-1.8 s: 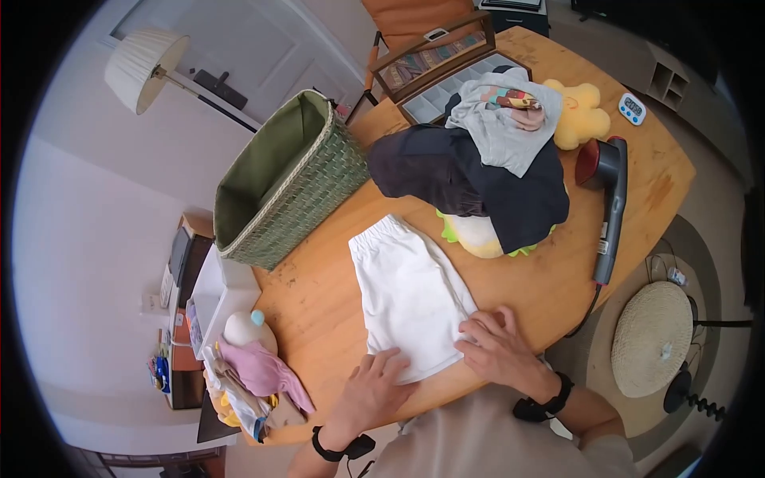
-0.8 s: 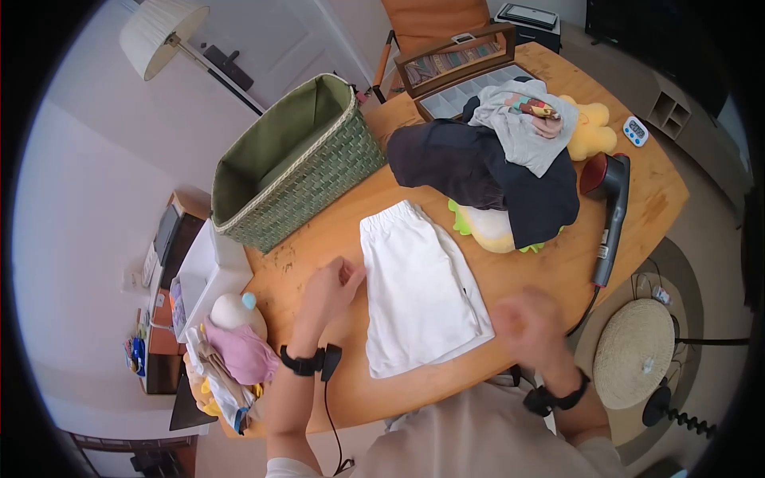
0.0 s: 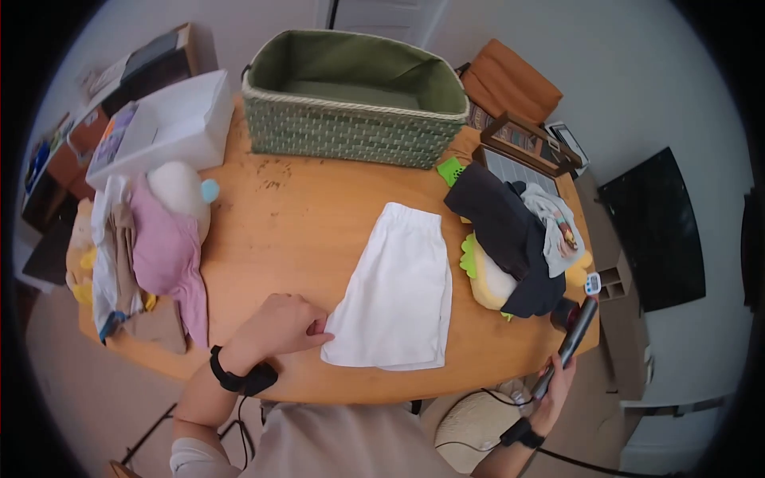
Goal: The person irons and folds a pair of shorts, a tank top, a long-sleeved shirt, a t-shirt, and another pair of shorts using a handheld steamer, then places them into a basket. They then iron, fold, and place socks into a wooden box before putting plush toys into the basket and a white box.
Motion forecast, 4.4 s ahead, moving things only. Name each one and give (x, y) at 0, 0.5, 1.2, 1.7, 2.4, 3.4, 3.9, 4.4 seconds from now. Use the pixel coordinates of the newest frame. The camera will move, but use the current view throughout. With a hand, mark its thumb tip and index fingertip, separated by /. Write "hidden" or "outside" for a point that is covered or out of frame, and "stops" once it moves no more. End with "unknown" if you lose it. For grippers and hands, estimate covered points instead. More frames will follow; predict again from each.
gray and red handheld steamer: (574, 335) (418, 312) (435, 293) (443, 297) (391, 244) (380, 347) (423, 300) (434, 284)
left hand: (327, 338)/(309, 336) (320, 372)/(320, 355) (336, 372)/(337, 356) (327, 348)/(334, 321) (331, 371)/(340, 358) (310, 314)/(297, 318) (329, 373)/(342, 359) (333, 375)/(344, 360)
right hand: (553, 353)/(561, 350) (415, 373)/(436, 340) (424, 342)/(446, 319) (434, 345)/(456, 324) (387, 292)/(411, 273) (402, 403)/(411, 367) (420, 355)/(439, 329) (433, 336)/(451, 312)

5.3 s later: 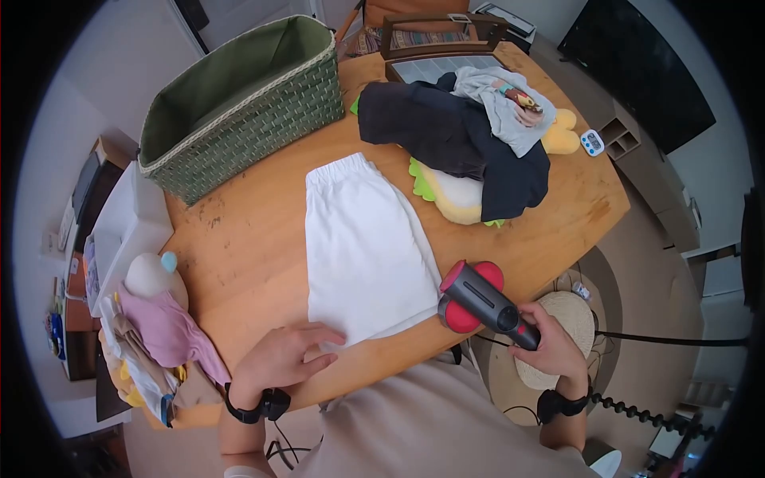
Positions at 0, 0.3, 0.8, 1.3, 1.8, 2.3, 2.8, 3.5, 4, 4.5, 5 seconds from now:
white shorts: (365, 249) (365, 249) (365, 249) (370, 253) (361, 248) (324, 240) (348, 260) (346, 264) (350, 262) (340, 252) (354, 260)
gray and red handheld steamer: (488, 305) (576, 264) (566, 240) (554, 213) stops
left hand: (330, 359)/(338, 342) (313, 282)/(316, 273) (316, 182)/(302, 172) (320, 187)/(314, 188) (306, 187)/(305, 184) (288, 199)/(286, 181) (320, 293)/(327, 267) (318, 255)/(313, 229) (331, 257)/(336, 234) (319, 242)/(323, 227) (237, 102)/(213, 92)
right hand: (508, 355)/(514, 309) (568, 322)/(560, 285) (571, 269)/(555, 250) (548, 218)/(544, 227) (456, 235)/(474, 240) (368, 219)/(392, 166) (382, 246)/(374, 235) (376, 246)/(375, 225) (375, 228)/(386, 191) (371, 255)/(367, 220) (387, 249)/(365, 227)

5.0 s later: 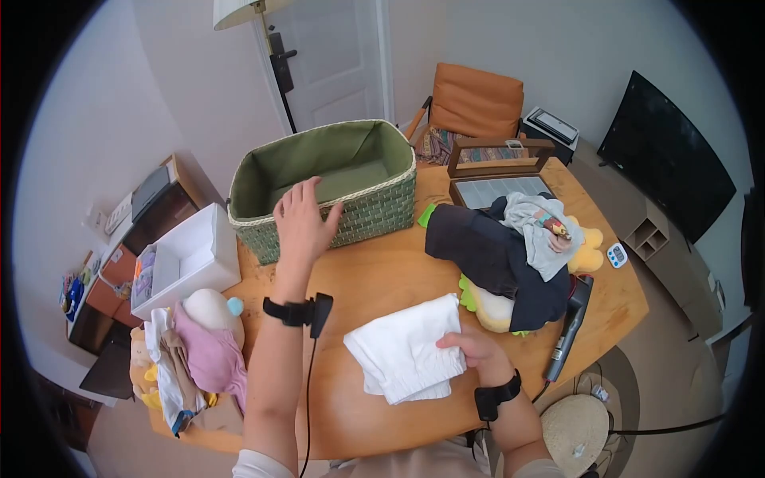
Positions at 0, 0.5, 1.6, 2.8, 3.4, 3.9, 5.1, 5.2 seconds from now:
white shorts: (406, 349) (405, 365) (335, 278) (346, 200) stops
green woven basket: (324, 189) (324, 224) (310, 314) (306, 297) (337, 226) (340, 196) (267, 225) (267, 225)
gray burger-print tank top: (544, 231) (544, 231) (544, 231) (544, 231) (544, 231) (544, 231) (555, 175) (560, 159)
left hand: (336, 202)/(317, 185) (342, 275)/(322, 269) (330, 416)/(338, 382) (337, 379)/(347, 364) (353, 275)/(326, 262) (339, 230)/(320, 213) (372, 385)/(372, 383) (373, 389)/(374, 385)
right hand: (434, 344)/(418, 324) (435, 368)/(415, 336) (362, 258)/(334, 244) (433, 388)/(450, 357) (450, 397)/(455, 395) (451, 397)/(457, 395) (605, 116)/(599, 110) (599, 66)/(588, 59)

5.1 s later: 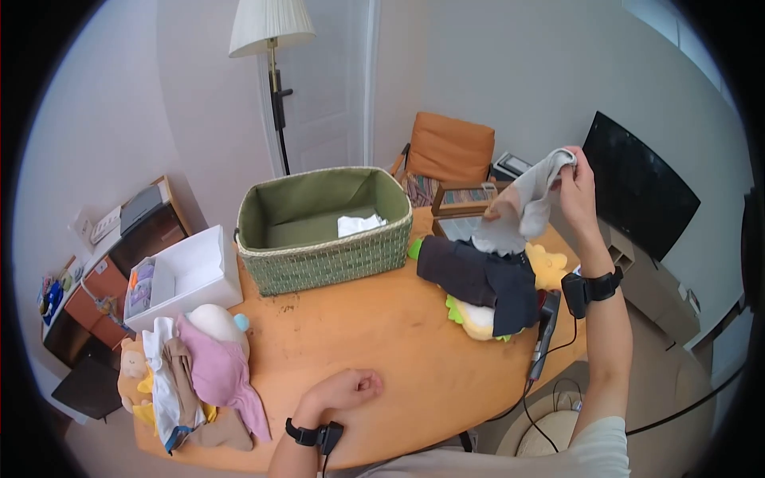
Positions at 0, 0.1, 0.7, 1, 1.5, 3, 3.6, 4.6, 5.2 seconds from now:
gray burger-print tank top: (524, 206) (528, 191) (331, 314) (397, 305) (380, 303) (373, 375) (372, 370) (371, 358) (371, 360)
left hand: (378, 391)/(377, 390) (383, 391)/(383, 389) (411, 346)/(364, 291) (375, 344)/(369, 335) (292, 242)/(289, 239) (321, 320)/(315, 308) (352, 442)/(348, 431) (328, 330)/(306, 307) (314, 376)/(310, 374)
right hand: (560, 158)/(555, 155) (554, 128)/(547, 124) (400, 232)/(403, 234) (433, 261)/(436, 261) (451, 205)/(457, 211) (445, 386)/(448, 367) (449, 394)/(452, 383) (397, 325)/(400, 302) (544, 328)/(551, 333)

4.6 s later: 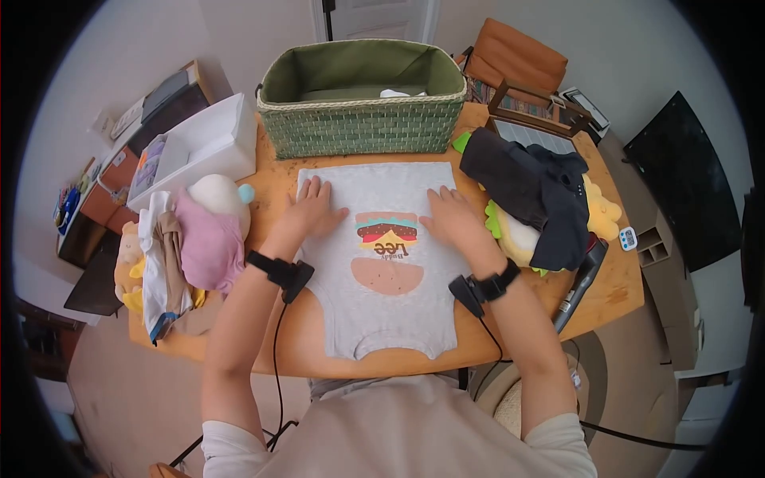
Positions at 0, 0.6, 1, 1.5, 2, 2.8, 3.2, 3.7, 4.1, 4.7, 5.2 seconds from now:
gray and red handheld steamer: (583, 277) (582, 283) (594, 282) (613, 305) (438, 293) (429, 311) (442, 340) (476, 357) (453, 275) (444, 199) (442, 168)
left hand: (342, 212)/(323, 183) (314, 264)/(310, 261) (319, 254)/(315, 249) (332, 286)/(331, 280) (333, 285)/(334, 278) (332, 284)/(340, 250) (334, 279)/(339, 248) (338, 281)/(340, 257) (401, 347)/(408, 336) (403, 340)/(419, 327) (403, 342)/(419, 329)
right hand: (424, 221)/(433, 196) (581, 279)/(584, 288) (582, 299)/(582, 300) (599, 360)/(585, 343) (451, 340)/(458, 310) (444, 355)/(452, 332) (461, 382)/(468, 356) (490, 401)/(498, 375) (461, 329)/(471, 307) (442, 230)/(452, 227) (434, 199)/(446, 198)

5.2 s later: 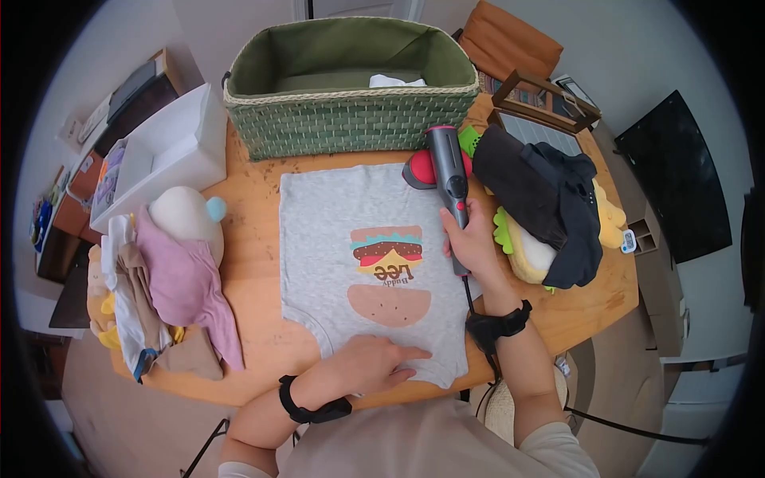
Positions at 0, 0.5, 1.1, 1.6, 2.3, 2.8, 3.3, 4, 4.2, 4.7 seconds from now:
gray and red handheld steamer: (447, 171) (462, 195) (450, 355) (399, 357) (390, 379) (357, 384) (426, 387) (492, 384) (507, 377) (409, 328)
left hand: (411, 374)/(427, 358) (408, 379)/(418, 357) (299, 315)/(294, 304) (295, 297)/(292, 293) (292, 298)/(289, 291) (293, 296)/(289, 291) (292, 297)/(289, 292) (292, 296)/(291, 292) (292, 295)/(291, 291) (288, 297)/(283, 299)
right hand: (440, 209)/(452, 205) (456, 243)/(467, 235) (487, 392)/(484, 362) (444, 387)/(439, 359) (436, 404)/(427, 372) (403, 409)/(396, 376) (468, 414)/(466, 379) (524, 416)/(522, 385) (535, 416)/(533, 383) (439, 394)/(438, 355)

